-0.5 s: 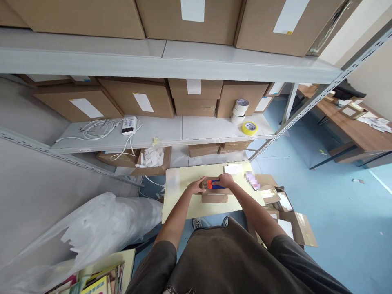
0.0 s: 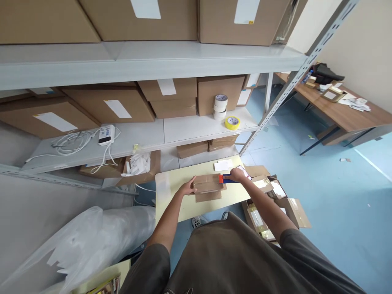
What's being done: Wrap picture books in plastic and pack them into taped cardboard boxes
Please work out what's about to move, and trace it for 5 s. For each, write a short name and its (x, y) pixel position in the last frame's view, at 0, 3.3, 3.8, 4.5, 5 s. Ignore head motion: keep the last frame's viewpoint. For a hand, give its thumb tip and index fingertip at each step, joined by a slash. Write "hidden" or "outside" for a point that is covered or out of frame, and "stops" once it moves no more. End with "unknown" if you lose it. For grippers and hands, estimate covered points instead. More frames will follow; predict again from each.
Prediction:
small brown cardboard box: (208, 187) (198, 172) (204, 176) (203, 180) (202, 180)
red and blue tape dispenser: (227, 178) (238, 185) stops
left hand: (196, 191)/(195, 177) (191, 185)/(183, 177) (192, 188)/(182, 180) (198, 190)/(195, 184) (195, 188)/(196, 188)

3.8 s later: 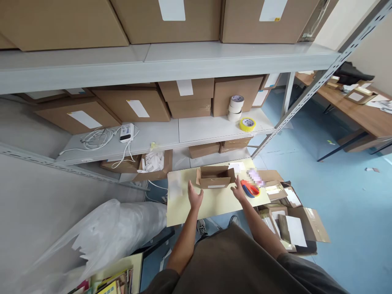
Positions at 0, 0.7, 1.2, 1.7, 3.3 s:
left hand: (203, 188)/(193, 179) (209, 190)/(206, 184) (206, 188)/(206, 188) (208, 189)/(207, 185) unknown
right hand: (230, 187)/(233, 175) (224, 182)/(223, 170) (223, 175)/(220, 168) (219, 172)/(219, 167) (180, 179)/(182, 179)

